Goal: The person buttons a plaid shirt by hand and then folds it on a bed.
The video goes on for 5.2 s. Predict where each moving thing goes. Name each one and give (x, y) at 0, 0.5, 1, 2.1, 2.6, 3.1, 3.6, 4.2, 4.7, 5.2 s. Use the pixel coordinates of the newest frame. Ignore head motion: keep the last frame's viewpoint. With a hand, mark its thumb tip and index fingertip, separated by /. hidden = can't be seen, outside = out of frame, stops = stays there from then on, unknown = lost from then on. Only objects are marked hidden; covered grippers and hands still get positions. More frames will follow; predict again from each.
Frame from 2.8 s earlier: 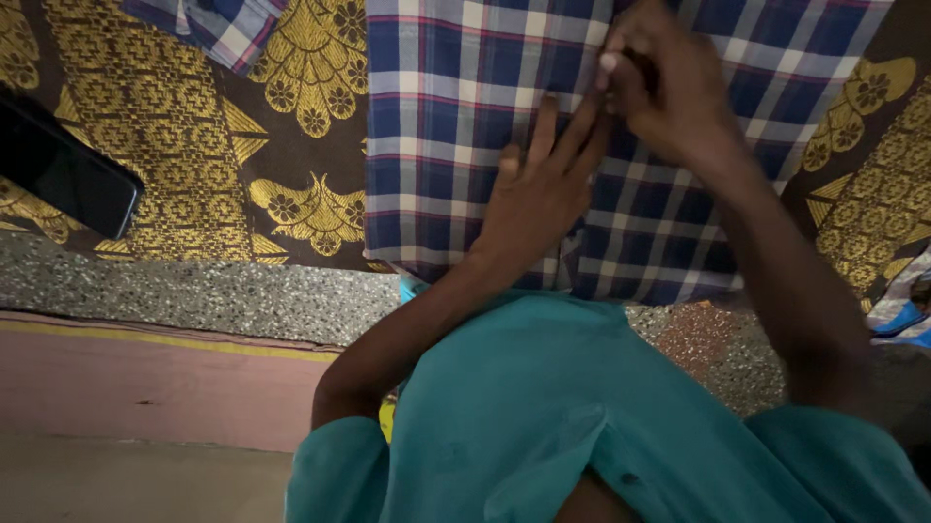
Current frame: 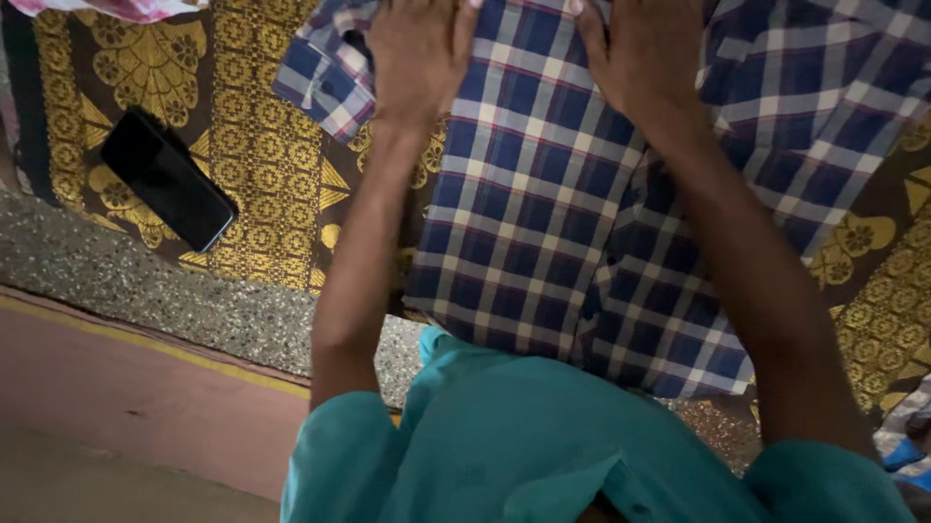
blue plaid shirt: (640, 138) (640, 138) (640, 138) (638, 151) (627, 137) (636, 140) (630, 139) (625, 148) (630, 146) (621, 150)

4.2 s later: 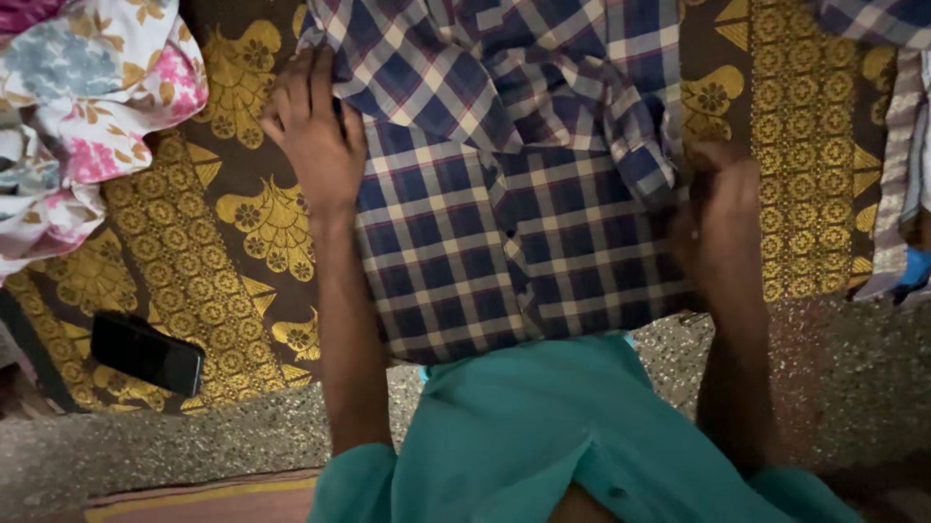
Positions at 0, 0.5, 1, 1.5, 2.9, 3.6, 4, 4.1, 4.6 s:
blue plaid shirt: (495, 131) (495, 129) (494, 133) (498, 141) (509, 145) (448, 150) (445, 106) (459, 93) (465, 95)
left hand: (347, 97)/(324, 50) (343, 94)/(325, 47) (345, 97)/(323, 49) (345, 99)/(325, 52) (343, 103)/(307, 42) (302, 107)/(224, 90) outside/(40, 70) outside (237, 35)/outside
right hand: (689, 203)/(693, 149) (676, 183)/(689, 169) (667, 213)/(674, 170) (696, 201)/(692, 178) (573, 392)/(546, 359) (224, 401)/(143, 327) (54, 373)/outside (120, 321)/(53, 280) (343, 62)/(316, 37)

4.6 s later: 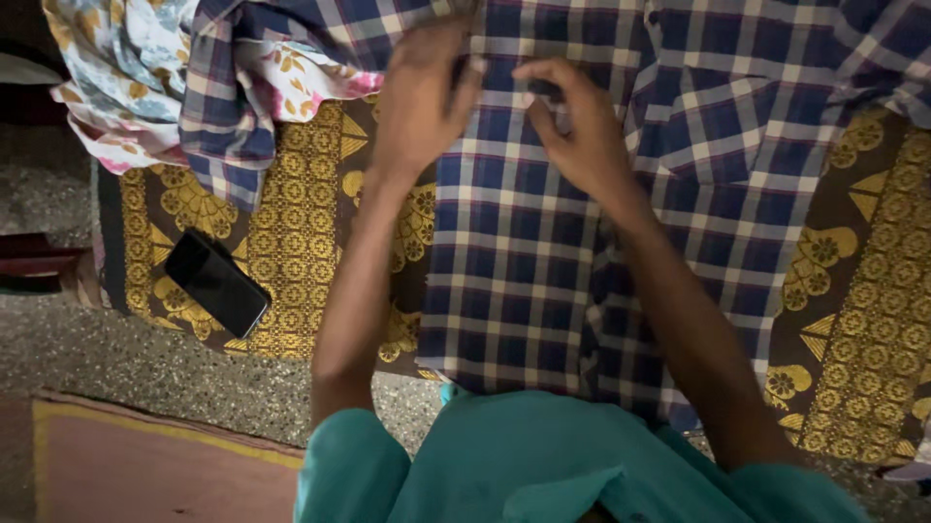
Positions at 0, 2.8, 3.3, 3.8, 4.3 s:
blue plaid shirt: (618, 160) hidden (576, 183) (576, 183) (580, 202)
left hand: (460, 62)/(460, 27) (859, 180)/(914, 111) (535, 215)/(515, 158) (429, 299)/(399, 293) (419, 309)/(406, 310)

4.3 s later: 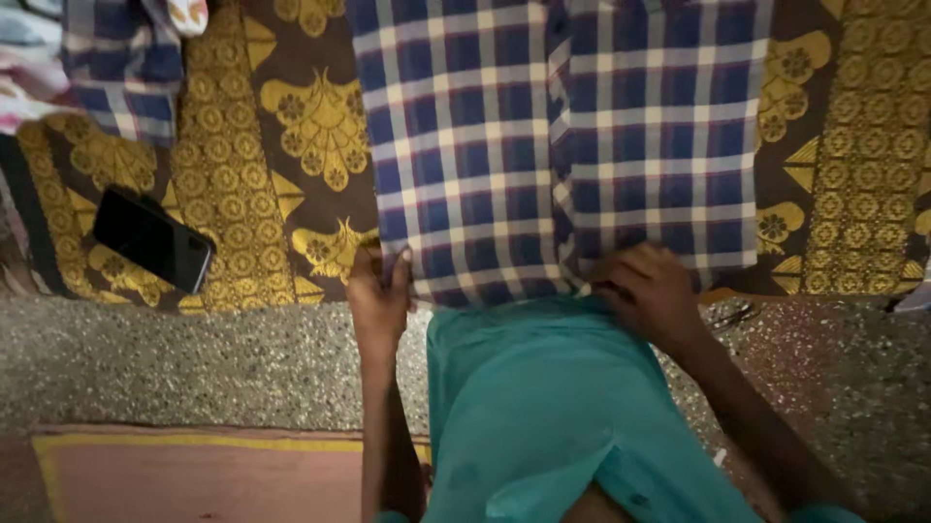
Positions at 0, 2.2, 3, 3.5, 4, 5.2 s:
blue plaid shirt: (560, 102) (548, 91) (547, 110) (600, 52) outside outside
right hand: (595, 296)/(594, 278) (700, 308)/(716, 292) (750, 306)/(755, 275) outside outside (853, 110)/(842, 77)

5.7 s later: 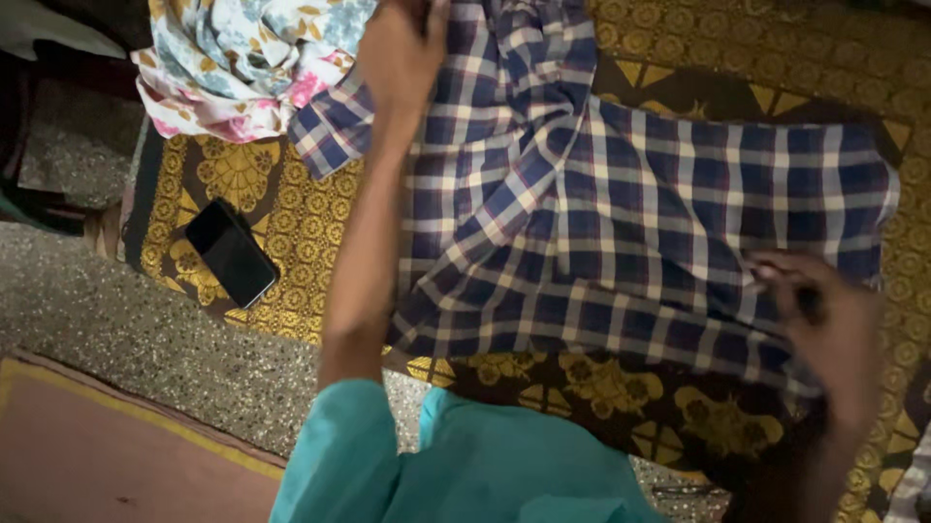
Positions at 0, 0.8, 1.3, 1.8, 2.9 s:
blue plaid shirt: (589, 225) (583, 243) (548, 233) (584, 225) (648, 237)
left hand: (437, 6)/(416, 14) (477, 284)/(465, 278) (462, 248)/(460, 240) (445, 91)/(428, 73) (370, 232)/(362, 229)
right hand: (772, 276)/(760, 253) (508, 76)/(503, 32) (443, 29)/(460, 1) (692, 51)/(695, 28) (866, 192)/(874, 188)

